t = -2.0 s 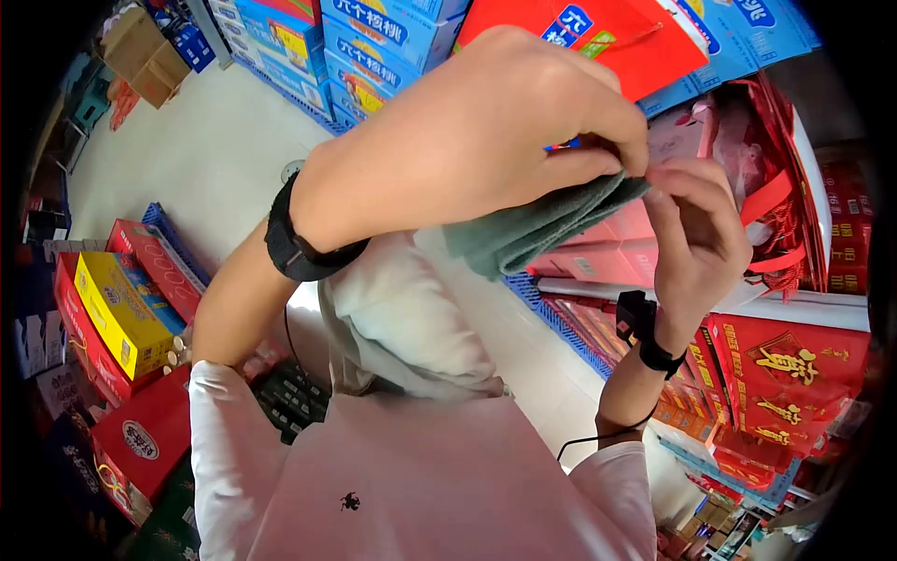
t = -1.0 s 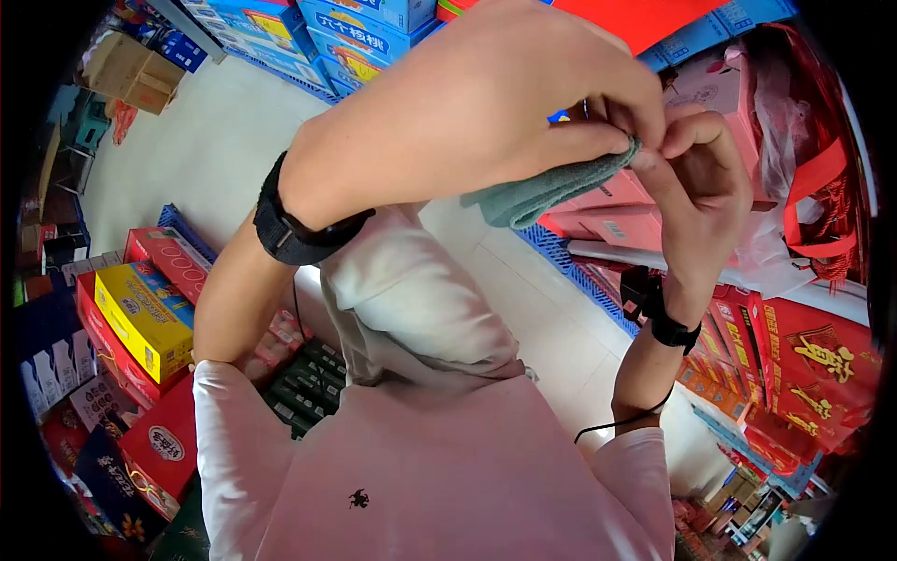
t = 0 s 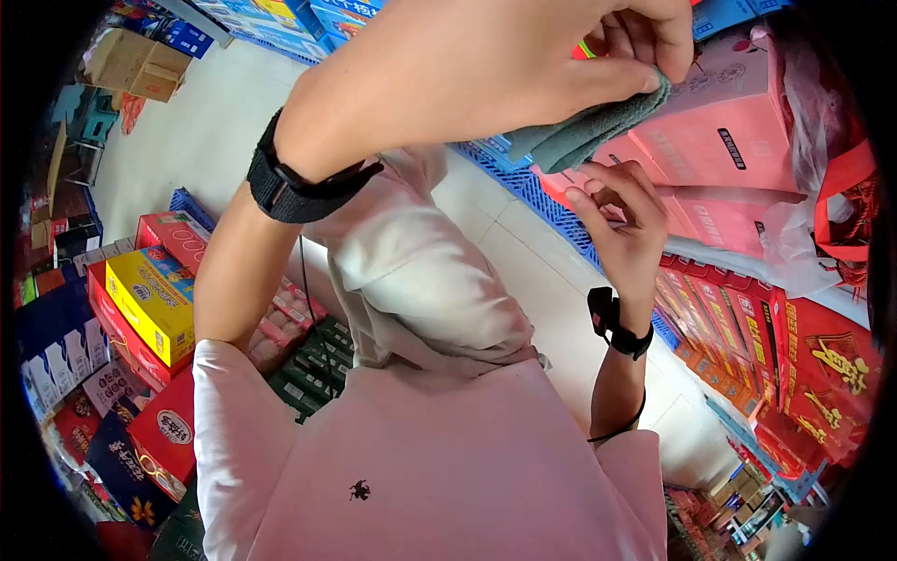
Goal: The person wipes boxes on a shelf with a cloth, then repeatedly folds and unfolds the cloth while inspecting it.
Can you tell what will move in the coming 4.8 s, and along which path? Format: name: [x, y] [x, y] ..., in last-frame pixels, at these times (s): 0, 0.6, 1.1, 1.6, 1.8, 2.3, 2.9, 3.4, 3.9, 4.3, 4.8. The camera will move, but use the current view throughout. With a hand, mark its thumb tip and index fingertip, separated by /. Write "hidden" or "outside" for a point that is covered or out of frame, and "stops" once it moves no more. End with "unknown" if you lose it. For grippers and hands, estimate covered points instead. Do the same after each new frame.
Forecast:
dark green cloth: [582, 133] [562, 112] [573, 120] [598, 88] [582, 103] [591, 95] [548, 130] [595, 260] [564, 191] [541, 189] [555, 148]
left hand: [640, 82]/[649, 64] [497, 27]/[508, 15] [494, 26]/[499, 5] outside [500, 9]/outside outside outside [551, 169]/[619, 154] [608, 120]/[662, 102] [619, 111]/[679, 68] [596, 82]/[630, 51]
right hand: [573, 197]/[583, 173] [690, 174]/[697, 162] [724, 161]/[725, 143] [744, 147]/[744, 127] [721, 135]/[720, 119] [772, 152]/[761, 127] [804, 197]/[782, 154] [791, 230]/[774, 179] [668, 178]/[691, 138] [645, 131]/[705, 105] [641, 189]/[680, 131]

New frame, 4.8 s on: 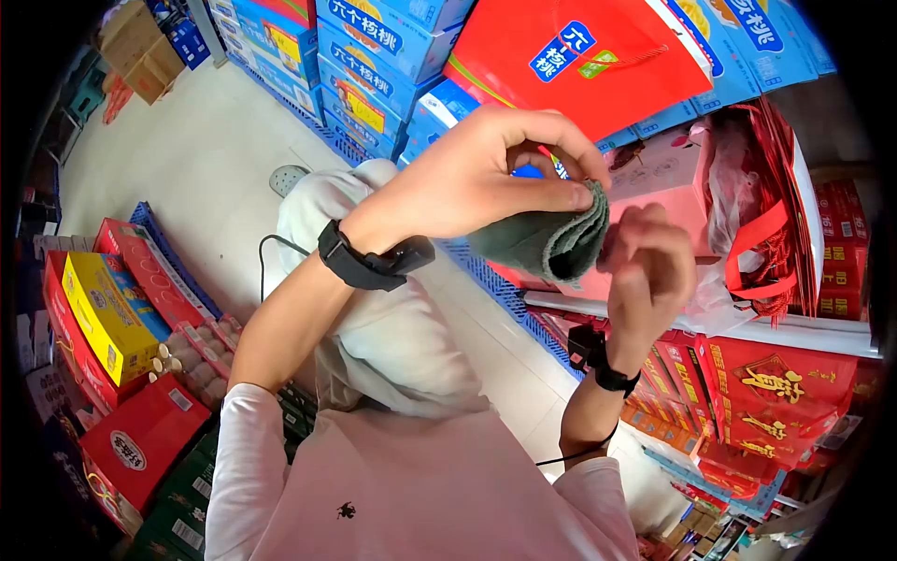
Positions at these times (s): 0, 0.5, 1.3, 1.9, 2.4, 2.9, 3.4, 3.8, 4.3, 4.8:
dark green cloth: [547, 238] [552, 228] [541, 208] [532, 230] [545, 213] [532, 216] [546, 198] [575, 210] [525, 227] [543, 246]
left hand: [576, 201]/[599, 184] [573, 192]/[590, 176] [558, 179]/[572, 165] [553, 191]/[564, 173] [556, 182]/[571, 156] [534, 173]/[549, 147] [534, 211]/[532, 142] [547, 266]/[530, 247] [523, 215]/[539, 218] [534, 259]/[538, 243]
right hand: [594, 263]/[620, 229] [545, 267]/[578, 229] [528, 249]/[553, 219] [564, 245]/[586, 234] [583, 239]/[601, 219] [585, 214]/[583, 200] [582, 215]/[581, 199] [623, 195]/[617, 176] [579, 229]/[546, 212] [565, 259]/[564, 250]

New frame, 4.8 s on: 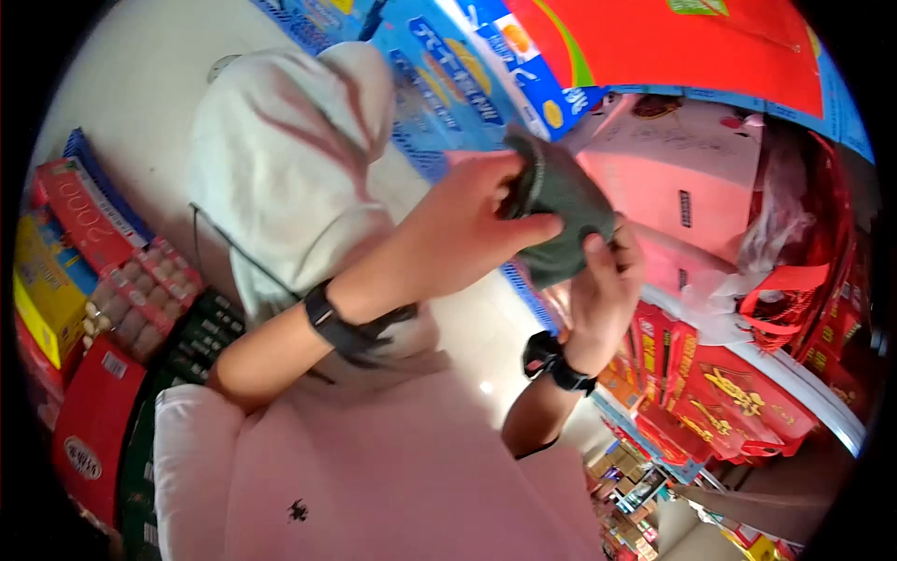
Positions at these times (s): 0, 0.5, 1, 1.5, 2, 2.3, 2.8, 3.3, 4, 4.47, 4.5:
dark green cloth: [563, 210] [554, 206] [544, 186] [635, 229] [599, 240] [567, 224] [573, 237] [555, 234] [547, 217] [548, 202] [550, 202]
left hand: [552, 233]/[556, 205] [541, 250]/[526, 221] [498, 204]/[491, 169] [497, 223]/[510, 126] [518, 244]/[556, 201] [508, 214]/[550, 181] [516, 221]/[537, 212] [518, 233]/[539, 237] [530, 242]/[540, 233] [542, 241]/[545, 209] [542, 242]/[546, 207]
right hand: [588, 235]/[586, 219] [594, 244]/[579, 203] [593, 232]/[589, 190] [681, 248]/[664, 210] [668, 284]/[643, 220] [606, 259]/[619, 202] [623, 246]/[651, 233] [591, 233]/[632, 235] [578, 222]/[616, 192] [576, 247]/[577, 201] [574, 248]/[575, 201]

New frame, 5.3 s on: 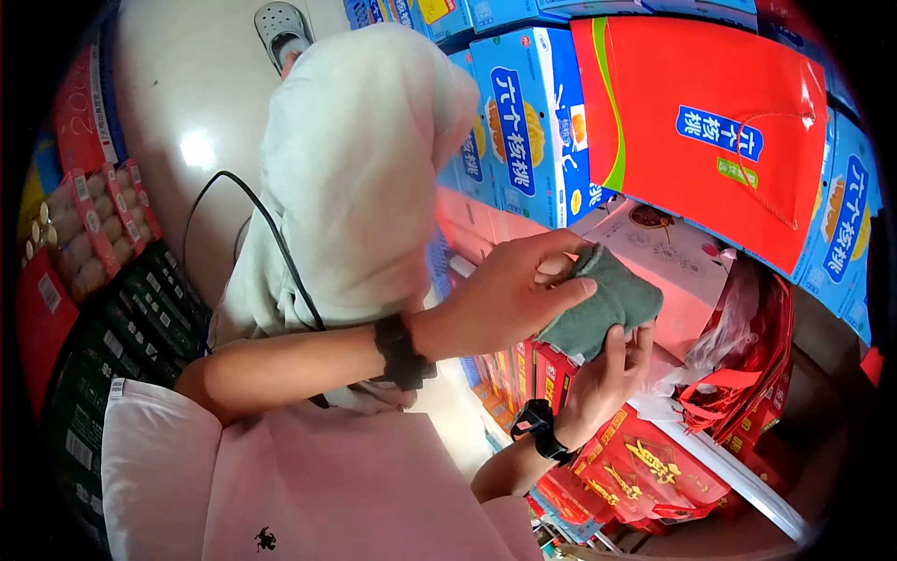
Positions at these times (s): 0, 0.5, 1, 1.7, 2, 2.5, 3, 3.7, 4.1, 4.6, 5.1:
dark green cloth: [603, 302] [606, 312] [600, 317] [589, 326] [594, 291] [595, 301] [619, 327] [637, 322] [631, 310] [617, 301] [615, 301]
left hand: [586, 291]/[596, 262] [592, 298]/[601, 267] [584, 314]/[590, 296] [578, 333]/[589, 318] [571, 273]/[583, 255] [586, 276]/[599, 261] [663, 311]/[669, 300] [679, 298]/[681, 288] [674, 302]/[683, 290] [660, 290]/[676, 278] [656, 285]/[673, 274]
right hand: [615, 327]/[632, 302] [612, 333]/[626, 309] [599, 332]/[618, 309] [589, 336]/[604, 324] [632, 340]/[643, 332] [626, 346]/[634, 336] [615, 336]/[627, 331] [607, 332]/[625, 326] [622, 331]/[633, 319] [617, 334]/[629, 318] [631, 344]/[637, 327]

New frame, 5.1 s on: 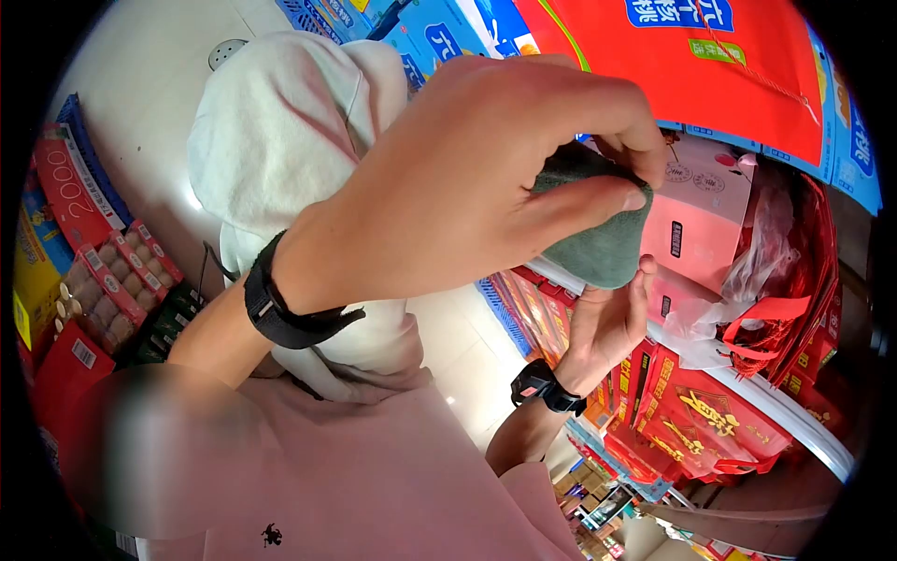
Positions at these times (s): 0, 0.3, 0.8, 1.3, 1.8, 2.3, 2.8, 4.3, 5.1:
dark green cloth: [596, 231] [599, 229] [596, 230] [590, 229] [590, 234] [584, 231] [591, 253] [627, 253] [626, 387]
left hand: [613, 192]/[630, 169] [619, 190]/[635, 170] [601, 194]/[616, 175] [588, 193]/[606, 174] [568, 192]/[592, 167] [557, 176]/[584, 161] [548, 195]/[587, 192] [630, 164]/[671, 158] [652, 345]/[701, 347]
right hand: [644, 283]/[649, 261] [618, 288]/[636, 258] [624, 283]/[641, 264] [624, 281]/[643, 262] [646, 297]/[656, 274] [641, 294]/[663, 273] [639, 315]/[652, 300] [715, 324]/[707, 291] [694, 369]/[708, 319]

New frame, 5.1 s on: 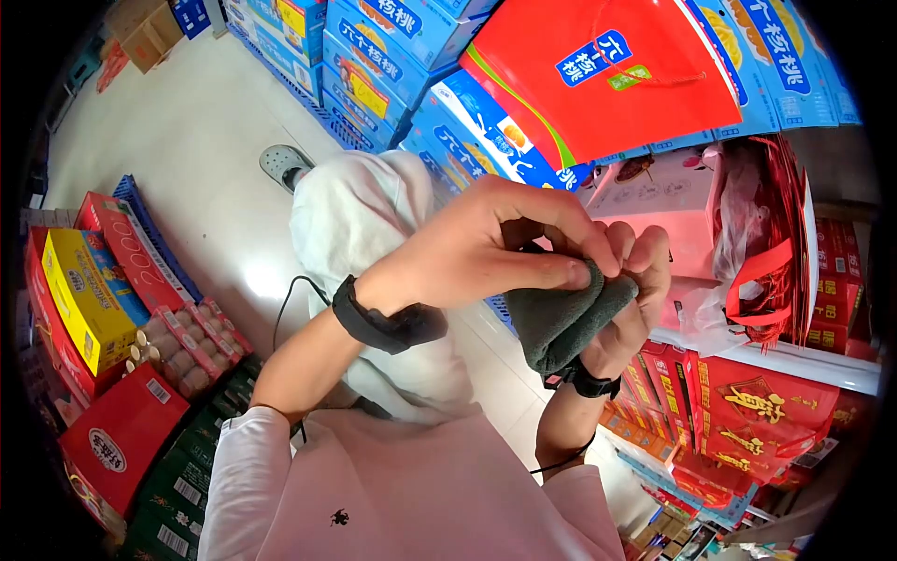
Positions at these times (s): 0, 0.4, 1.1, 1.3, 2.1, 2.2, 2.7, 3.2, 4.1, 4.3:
dark green cloth: [565, 316] [556, 311] [560, 247] [555, 251] [540, 248] [542, 248] [539, 252] [504, 229] stops
left hand: [567, 282]/[596, 272] [571, 286]/[608, 266] [564, 241]/[580, 214] [561, 244]/[577, 217] [536, 222]/[548, 191] [539, 219]/[548, 179] [532, 259]/[538, 218] [497, 232]/[500, 224] [488, 239]/[490, 232] [490, 243]/[484, 230]
right hand: [610, 294]/[629, 268] [594, 282]/[614, 262] [566, 303]/[601, 267] [553, 291]/[585, 257] [560, 269]/[582, 246] [569, 266]/[591, 244] [596, 247]/[606, 205] [535, 254]/[519, 226] [539, 262]/[532, 219] [515, 261]/[529, 221]

